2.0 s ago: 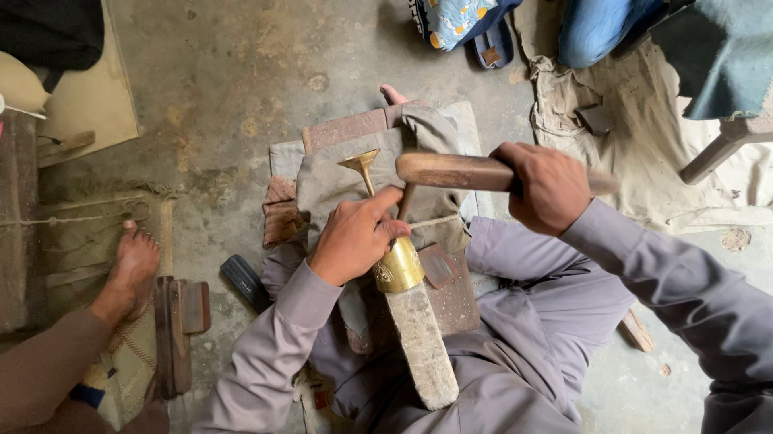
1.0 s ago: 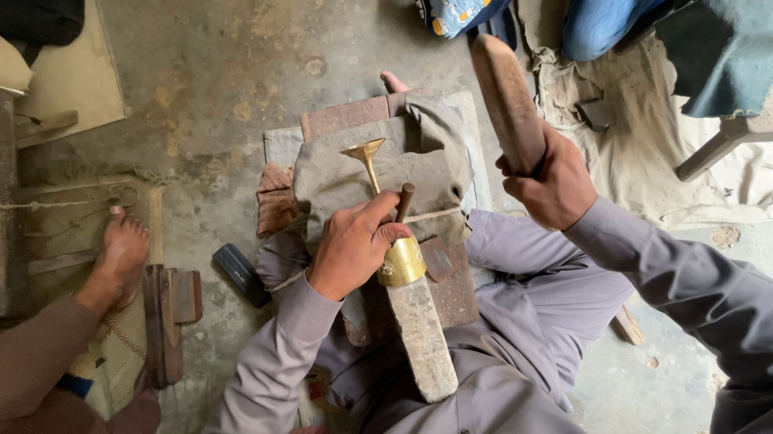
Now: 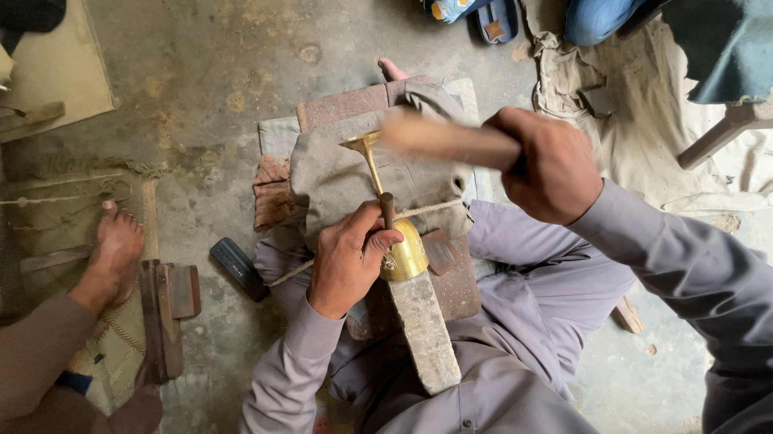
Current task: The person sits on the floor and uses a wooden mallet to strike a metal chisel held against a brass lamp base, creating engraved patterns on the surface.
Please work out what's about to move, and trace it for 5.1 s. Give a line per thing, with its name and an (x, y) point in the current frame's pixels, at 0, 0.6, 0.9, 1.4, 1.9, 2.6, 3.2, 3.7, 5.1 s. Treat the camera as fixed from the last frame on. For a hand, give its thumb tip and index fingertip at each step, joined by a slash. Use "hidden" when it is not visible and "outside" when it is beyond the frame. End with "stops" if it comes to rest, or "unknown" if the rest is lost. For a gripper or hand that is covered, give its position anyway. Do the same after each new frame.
wooden mallet stick: (483, 147) (516, 151) (479, 138) (434, 131) (482, 113) (446, 124) (498, 150) (521, 168) (532, 130)
small metal chisel: (389, 219) (369, 220) (354, 213) (360, 213) (364, 214) (378, 216) (402, 212) (383, 182) (400, 198)
left hand: (403, 231)/(388, 212) (384, 226)/(368, 218) (376, 211)/(359, 214) (382, 213)/(365, 222) (386, 214)/(363, 227) (400, 220)/(380, 222) (414, 220)/(401, 204) (397, 200)/(380, 181) (412, 218)/(393, 189)
right hand: (508, 168)/(492, 141) (498, 149)/(491, 134) (503, 142)/(487, 113) (451, 138)/(420, 105) (461, 115)/(445, 100) (477, 131)/(457, 99) (524, 165)/(516, 142) (539, 186)/(522, 143) (519, 193)/(528, 135)

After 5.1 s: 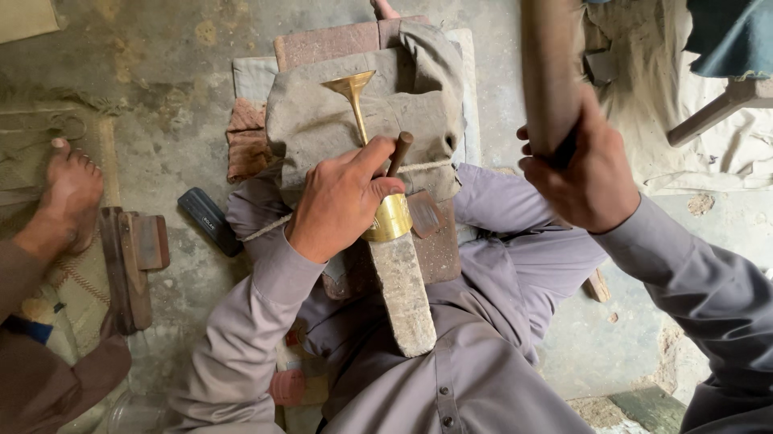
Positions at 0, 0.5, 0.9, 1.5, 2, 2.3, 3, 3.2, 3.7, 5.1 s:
wooden mallet stick: (551, 90) (529, 85) (500, 110) (542, 153) (541, 139) (565, 108) (507, 76) (505, 54) (480, 65) (530, 135)
small metal chisel: (396, 160) (387, 167) (384, 174) (364, 160) (372, 150) (381, 141) (379, 142) (374, 141) (369, 160) hidden
left hand: (407, 184)/(389, 149) (401, 188)/(382, 154) (398, 193)/(378, 164) (389, 169)/(357, 168) (397, 162)/(367, 152) (403, 158)/(373, 142) (403, 160)/(370, 142) (400, 159)/(367, 146) (395, 171)/(367, 165) (395, 201)/(376, 198)
right hand: (526, 162)/(544, 96) (522, 150)/(534, 96) (520, 132)/(494, 80) (552, 160)/(526, 119) (547, 144)/(536, 109) (536, 100)/(521, 82) (537, 88)/(497, 60) (527, 76)/(493, 25) (520, 81)/(482, 45) (541, 121)/(517, 107)

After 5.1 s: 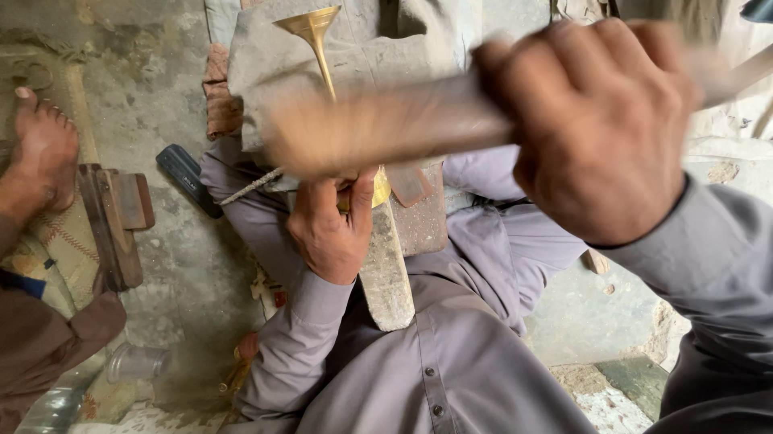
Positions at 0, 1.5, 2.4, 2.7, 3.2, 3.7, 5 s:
wooden mallet stick: (513, 106) (546, 29) (536, 37) (548, 105) (561, 140) (561, 159) (519, 81)
small metal chisel: hidden (363, 96) (382, 123) (398, 130) (403, 142) (416, 161) (359, 146)
left hand: (371, 174)/(352, 170) (384, 125)/(359, 91) (403, 148)/(379, 101) (410, 154)/(394, 106) (406, 164)/(409, 113) (396, 176)/(423, 138) (383, 156)/(356, 140)
right hand: (530, 88)/(497, 69) (547, 78)/(550, 13) (552, 94)/(552, 18) (560, 109)/(543, 73) (576, 157)/(572, 101) (553, 173)/(575, 138) (523, 82)/(510, 51)

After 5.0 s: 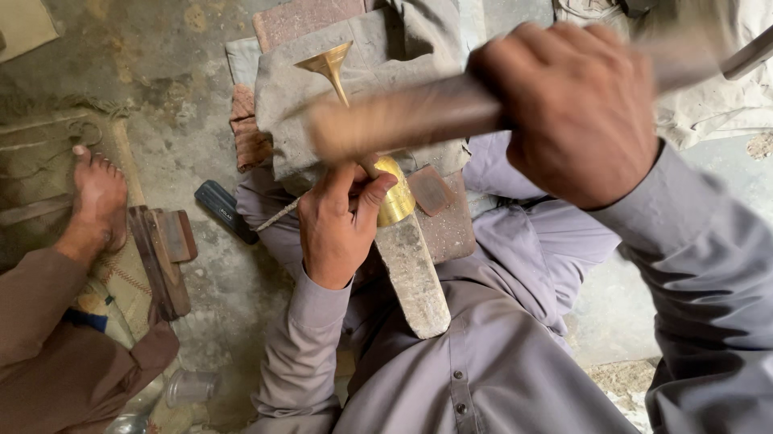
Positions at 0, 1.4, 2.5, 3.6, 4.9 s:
wooden mallet stick: (513, 96) (515, 136) (544, 121) (522, 126) (544, 183)
small metal chisel: (371, 170) hidden (380, 159) (406, 161) (365, 184)
left hand: (394, 177)/(368, 165) (384, 205)/(363, 198) (405, 176)/(384, 132) (413, 187)/(405, 141) (381, 182)/(365, 164)
right hand: (518, 95)/(500, 71) (473, 121)/(486, 109) (572, 133)/(563, 92) (551, 135)/(533, 104) (542, 214)/(558, 181)

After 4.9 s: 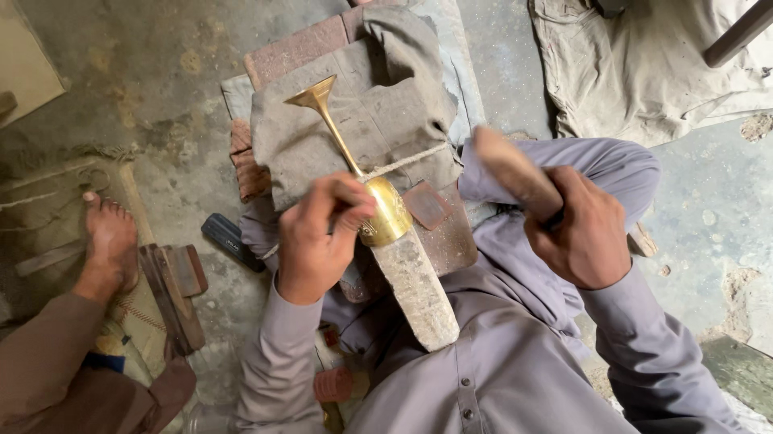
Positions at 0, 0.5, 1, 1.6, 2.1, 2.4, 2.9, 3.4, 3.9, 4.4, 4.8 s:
wooden mallet stick: (531, 187) (544, 147) (486, 129) (537, 137) (556, 149) (575, 129) (554, 107) (545, 139) (537, 121) (539, 133) (546, 130)
small metal chisel: (359, 205) (374, 205) (380, 196) (407, 178) (418, 173) (425, 173) (418, 177) (391, 189) (375, 190) (406, 196) (397, 198)
left hand: (373, 201)/(356, 186) (397, 208)/(372, 190) (400, 207)/(376, 196) (422, 196)/(398, 170) (429, 196)/(418, 145) (423, 198)/(422, 155) (420, 198)/(414, 160) (409, 207)/(383, 171) (397, 203)/(378, 175) (413, 213)/(402, 183) (407, 212)/(393, 190)
right hand: (533, 217)/(544, 184) (541, 189)/(551, 124) (534, 138)/(495, 85) (569, 159)/(546, 109) (555, 192)/(566, 141) (545, 190)/(558, 140) (540, 169)/(551, 125) (546, 131)/(524, 108) (536, 112)/(520, 84) (569, 134)/(537, 97) (574, 129)/(535, 99)

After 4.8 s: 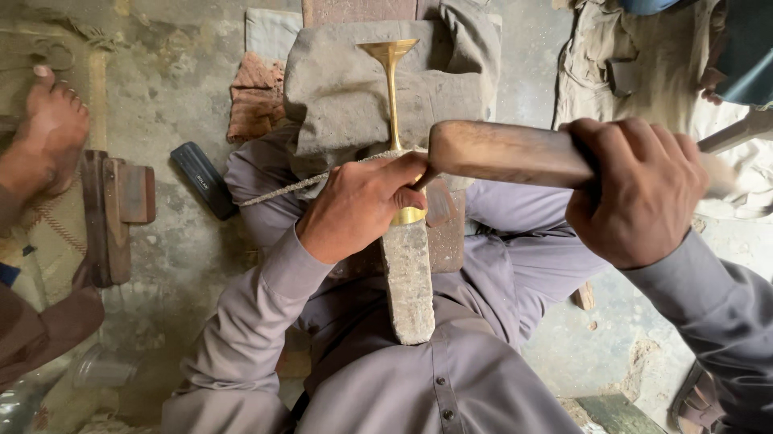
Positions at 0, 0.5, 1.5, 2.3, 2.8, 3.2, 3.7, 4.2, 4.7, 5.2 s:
wooden mallet stick: (577, 160) (519, 143) (496, 108) (562, 84) (577, 148) (594, 167) (574, 165) (595, 130) (548, 131) (630, 163)
small metal chisel: (423, 180) (379, 188) (391, 178) (399, 174) (396, 149) (454, 166) (450, 166) (398, 169) (413, 168) (429, 166)
left hand: (428, 197)/(422, 170) (398, 202)/(383, 187) (411, 190)/(393, 181) (418, 192)/(401, 170) (420, 169)/(396, 150) (454, 192)/(458, 142) (453, 193)/(446, 155) (420, 180)/(400, 158) (421, 190)/(401, 168) (441, 187)/(436, 149)
right hand: (599, 167)/(582, 128) (503, 127)/(501, 98) (542, 119)/(512, 67) (558, 119)/(556, 60) (597, 156)/(577, 116) (599, 168)/(588, 142) (592, 178)/(585, 140) (560, 120)/(569, 105) (561, 124)/(564, 115) (614, 198)/(661, 190)

